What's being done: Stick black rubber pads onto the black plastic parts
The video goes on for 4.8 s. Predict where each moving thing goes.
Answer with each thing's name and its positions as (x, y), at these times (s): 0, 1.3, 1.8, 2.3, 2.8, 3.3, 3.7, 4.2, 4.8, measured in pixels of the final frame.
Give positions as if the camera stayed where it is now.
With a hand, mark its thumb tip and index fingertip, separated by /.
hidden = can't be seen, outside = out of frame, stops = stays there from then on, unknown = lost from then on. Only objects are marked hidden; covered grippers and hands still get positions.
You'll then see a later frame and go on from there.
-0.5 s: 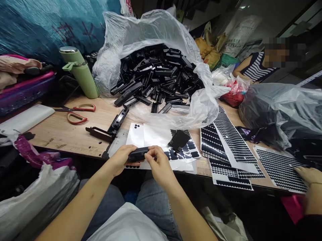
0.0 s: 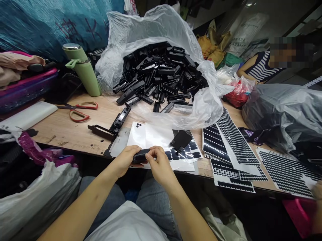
black plastic stapler part: (102, 132) (92, 137) (93, 168) (126, 146) (120, 144) (120, 143) (140, 148) (141, 147) (137, 147)
small round black rubber pad: (140, 125) (140, 125) (140, 125) (139, 126) (127, 142) hidden hidden hidden hidden
oblong black rubber pad: hidden hidden hidden hidden hidden hidden (159, 157) (148, 147) hidden
right hand: (148, 154)/(148, 158) (104, 142)/(99, 140) (115, 156)/(115, 154) (140, 126)/(139, 126) (130, 140)/(129, 142) (130, 142)/(130, 141) (160, 155)/(162, 154) (149, 149)/(149, 152) (141, 147)/(139, 150)

